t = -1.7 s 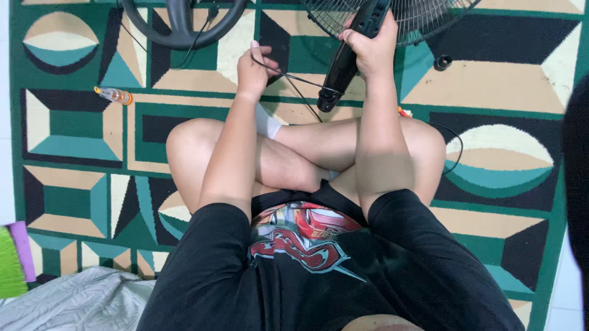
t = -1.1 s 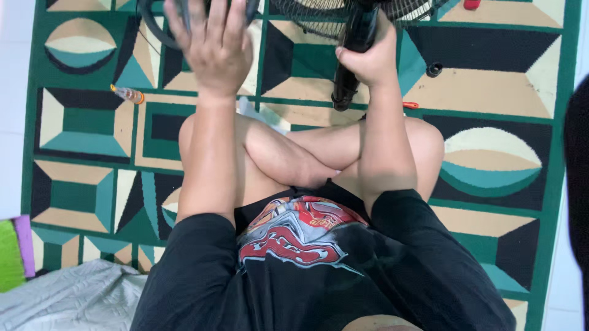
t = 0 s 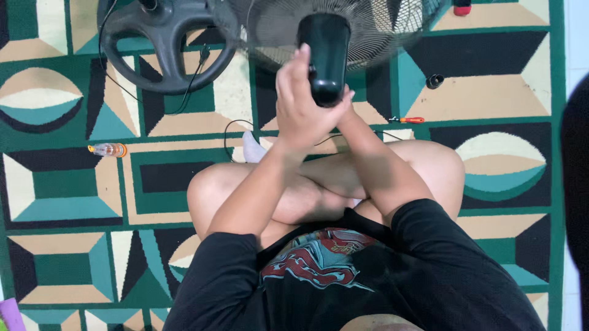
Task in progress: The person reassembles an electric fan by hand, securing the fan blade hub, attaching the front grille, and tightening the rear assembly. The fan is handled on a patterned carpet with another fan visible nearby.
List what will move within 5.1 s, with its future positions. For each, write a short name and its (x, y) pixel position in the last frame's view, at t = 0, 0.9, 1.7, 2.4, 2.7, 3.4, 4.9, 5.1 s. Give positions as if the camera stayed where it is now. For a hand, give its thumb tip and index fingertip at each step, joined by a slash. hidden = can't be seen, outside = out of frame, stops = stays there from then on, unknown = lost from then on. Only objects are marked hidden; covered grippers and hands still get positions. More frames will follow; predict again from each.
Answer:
black electric fan with wire grille: (326, 29) (339, 39) (340, 47) (336, 50) (343, 59) (368, 88) (326, 88) (324, 94)
left hand: (349, 92)/(304, 47) (362, 119)/(333, 90) (351, 128)/(313, 87) (273, 79)/(272, 53) (271, 82)/(275, 56) (300, 77)/(295, 37) (264, 69)/(248, 46) (264, 68)/(245, 47)
right hand: (308, 90)/(306, 72) (368, 81)/(365, 72) (357, 99)/(356, 87) (404, 114)/(460, 73) (392, 118)/(447, 84) (370, 153)/(420, 135) (316, 237)/(334, 221) outside

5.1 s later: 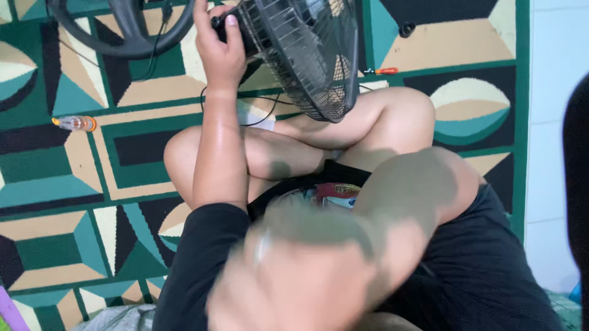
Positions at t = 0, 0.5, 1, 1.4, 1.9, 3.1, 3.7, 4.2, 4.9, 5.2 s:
black electric fan with wire grille: (299, 48) (298, 54) (301, 57) (297, 52) (285, 53) (312, 39) (306, 14) (313, 12) stops
left hand: (230, 18)/outside (234, 27)/outside (237, 26)/outside (235, 25)/outside (236, 11)/outside (257, 96)/(199, 0) (216, 35)/outside (201, 55)/(194, 21) (211, 75)/(205, 24) (225, 68)/(217, 30)
right hand: (258, 293)/(272, 285) (267, 259)/(298, 250) (268, 277)/(296, 257) (389, 25)/(401, 29) (368, 72)/(400, 15) (405, 60)/(411, 27) (409, 49)/(406, 24) (399, 56)/(394, 27) (396, 58)/(394, 23) (402, 53)/(396, 17)

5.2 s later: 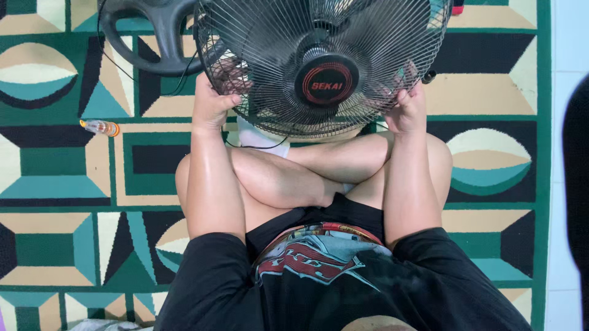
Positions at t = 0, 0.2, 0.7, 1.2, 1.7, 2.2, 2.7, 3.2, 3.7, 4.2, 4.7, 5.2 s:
black electric fan with wire grille: (322, 55) (319, 58) (325, 57) (329, 60) (333, 64) (335, 62) (336, 56) (343, 53) (347, 54) (345, 58) (345, 63) (350, 71)
left hand: (240, 97)/(237, 63) (232, 90)/(234, 63) (240, 71)/(246, 55) (239, 83)/(245, 57) (252, 101)/(252, 73) (253, 102)/(253, 68) (248, 85)/(237, 45) (252, 93)/(244, 52) (255, 95)/(246, 52) (252, 103)/(242, 61) (252, 107)/(242, 63) (249, 122)/(242, 87)
right hand: (403, 92)/(400, 59) (412, 84)/(405, 57) (410, 73)/(400, 56) (417, 85)/(410, 58) (420, 93)/(414, 62) (415, 101)/(407, 75) (406, 110)/(412, 78) (406, 120)/(412, 88) (404, 116)/(411, 89) (406, 122)/(405, 104) (402, 119)/(400, 104) (403, 131)/(404, 103)

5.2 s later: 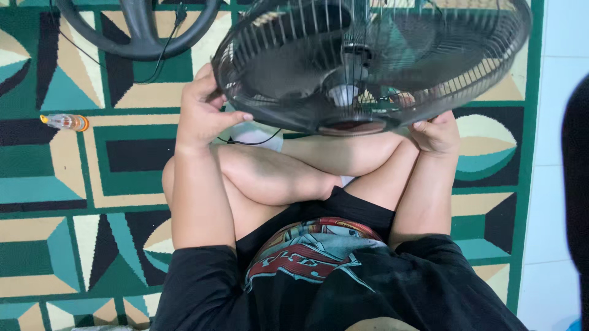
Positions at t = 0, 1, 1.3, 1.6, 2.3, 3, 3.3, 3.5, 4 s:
black electric fan with wire grille: (366, 61) (359, 75) (356, 75) (353, 75) (354, 74) (345, 73) stops
left hand: (252, 118)/(243, 78) (248, 127)/(235, 90) (249, 127)/(235, 86) (247, 127)/(235, 84) (245, 126)/(233, 85) (244, 118)/(224, 71) (241, 114)/(218, 64) (241, 112)/(214, 60) (244, 110)/(218, 59)
right hand: (415, 127)/(417, 95) (404, 123)/(413, 85) (401, 126)/(401, 99) (401, 126)/(401, 101) (405, 125)/(404, 100) (403, 121)/(403, 97) (403, 119)/(404, 90) (403, 118)/(403, 92) (403, 113)/(406, 87)

